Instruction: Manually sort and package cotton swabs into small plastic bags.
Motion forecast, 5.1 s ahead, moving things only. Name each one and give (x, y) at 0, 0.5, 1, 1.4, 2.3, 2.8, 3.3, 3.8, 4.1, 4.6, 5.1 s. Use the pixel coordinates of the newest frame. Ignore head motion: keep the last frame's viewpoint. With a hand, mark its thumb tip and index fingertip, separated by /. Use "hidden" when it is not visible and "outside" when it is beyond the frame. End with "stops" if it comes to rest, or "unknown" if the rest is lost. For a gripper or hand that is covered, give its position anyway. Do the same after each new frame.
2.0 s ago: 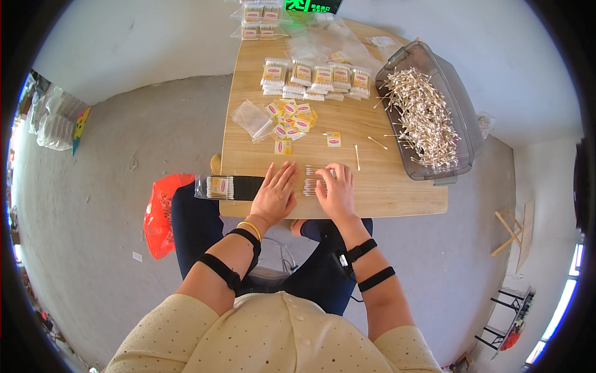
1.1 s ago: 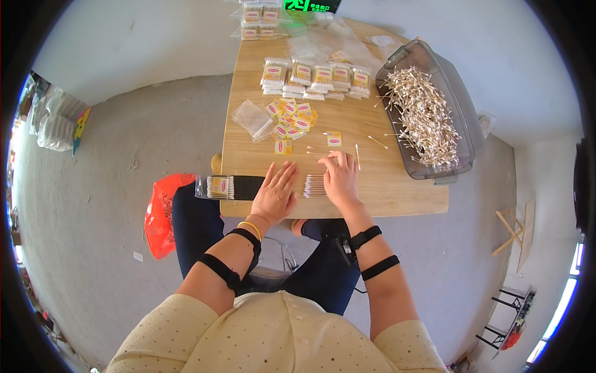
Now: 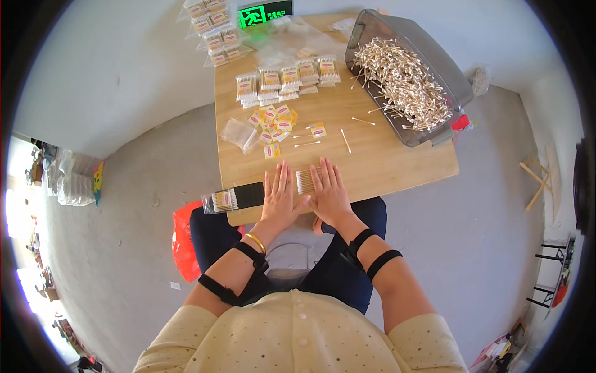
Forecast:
row of cotton swabs: (306, 181) (307, 180) (307, 179) (307, 180) (307, 180) (307, 181) (310, 180) (258, 194) (252, 195) (250, 195) (240, 198)
left hand: (309, 198)/(288, 168) (302, 214)/(297, 191) (305, 213)/(297, 189) (305, 209)/(297, 185) (306, 202)/(295, 178) (307, 198)/(296, 173) (230, 195)/(216, 183) (218, 186)/(223, 201) (220, 187)/(229, 198) (213, 186)/(225, 196) (218, 188)/(223, 196)

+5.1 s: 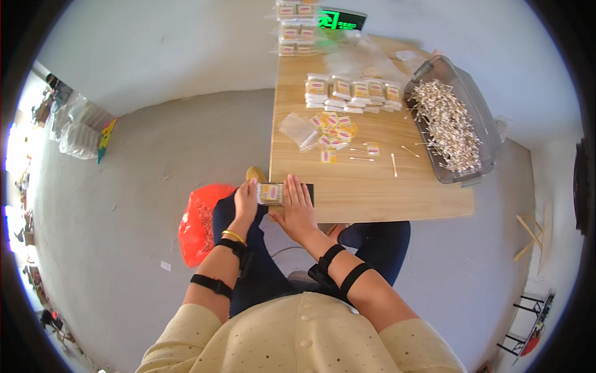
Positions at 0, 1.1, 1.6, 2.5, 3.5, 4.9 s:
left hand: (255, 178)/(255, 188) (347, 202)/(345, 174) (352, 189)/(349, 161) (350, 199)/(355, 174) unknown
right hand: (271, 213)/(288, 180) (358, 152)/(358, 150) (384, 173)/(390, 169) (408, 151)/(415, 144) (413, 166)/(416, 165) (432, 153)/(432, 151)

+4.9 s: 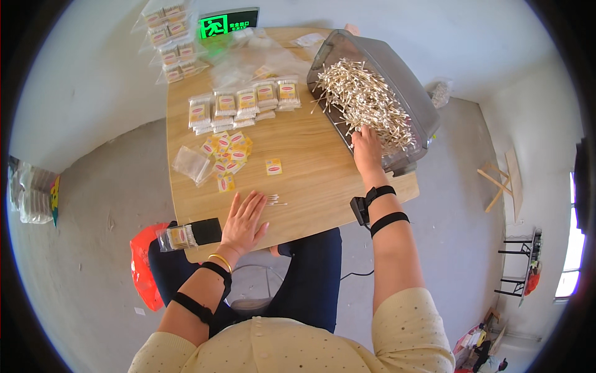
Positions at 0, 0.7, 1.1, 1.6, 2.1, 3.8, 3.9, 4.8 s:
right hand: (356, 141)/(355, 139) (327, 188)/(326, 180) (306, 179)/(308, 175) (282, 195)/(282, 192) (310, 176)/(310, 173) (327, 174)/(330, 170) (320, 174)/(323, 171) (292, 187)/(290, 176)

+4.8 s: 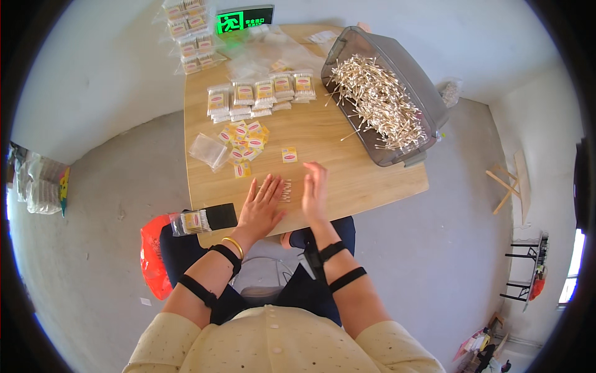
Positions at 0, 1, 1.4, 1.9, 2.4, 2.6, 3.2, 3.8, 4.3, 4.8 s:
row of cotton swabs: (282, 190) (274, 191) stops
left hand: (287, 211)/(282, 182) (272, 207)/(254, 175) (277, 207)/(258, 176) (274, 207)/(256, 177) (251, 219)/(254, 195) (255, 225)/(258, 200) (262, 223)/(259, 197) (266, 218)/(259, 192) (267, 211)/(259, 187) (270, 206)/(259, 182)
right hand: (307, 175)/(305, 164) (284, 206)/(294, 179) (267, 207)/(280, 177) (270, 204)/(282, 176) unknown

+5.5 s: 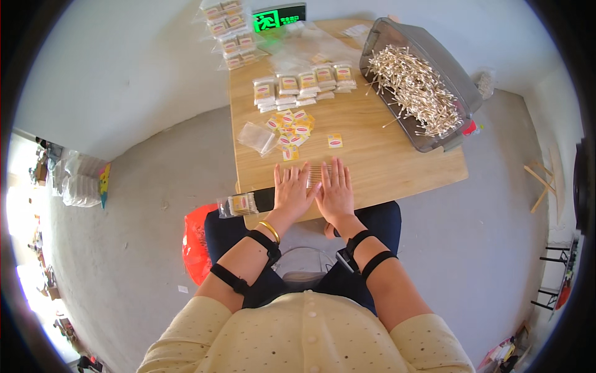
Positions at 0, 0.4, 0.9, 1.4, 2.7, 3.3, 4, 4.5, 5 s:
small clear bag with yellow label: (238, 204) (238, 204) (246, 201) (246, 201) (254, 199) (239, 203) stops
row of cotton swabs: (316, 175) (295, 189) (269, 197) (261, 200) (259, 198) hidden hidden hidden hidden
handful of loose cotton swabs: hidden hidden hidden hidden hidden hidden (387, 74) (375, 105) (343, 154)
left hand: (318, 184)/(305, 163) (227, 190)/(218, 186) (234, 189)/(244, 197) (230, 188)/(241, 197) (233, 188)/(242, 199) (319, 203)/(317, 194) (325, 211)/(329, 193) stops
right hand: (318, 186)/(325, 163) (297, 197)/(302, 171) (276, 206)/(275, 182) (266, 211)/(266, 184) (260, 215)/(269, 182) (381, 165)/(388, 151) (379, 79)/(383, 73) (376, 129)/(377, 118) (370, 179)/(369, 171)

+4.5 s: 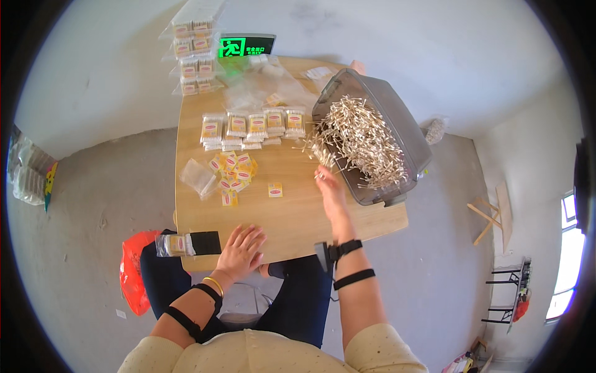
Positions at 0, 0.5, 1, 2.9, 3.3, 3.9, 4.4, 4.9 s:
handful of loose cotton swabs: (319, 153) (280, 201) (281, 201) (284, 203) (284, 203) (284, 203) (277, 200) hidden
right hand: (316, 178)/(319, 166) (305, 228)/(304, 219) (265, 219)/(268, 215) (291, 226)/(294, 227) (310, 237)/(312, 236) (277, 227)/(280, 224) (271, 220)/(274, 217) (258, 208)/(263, 203)

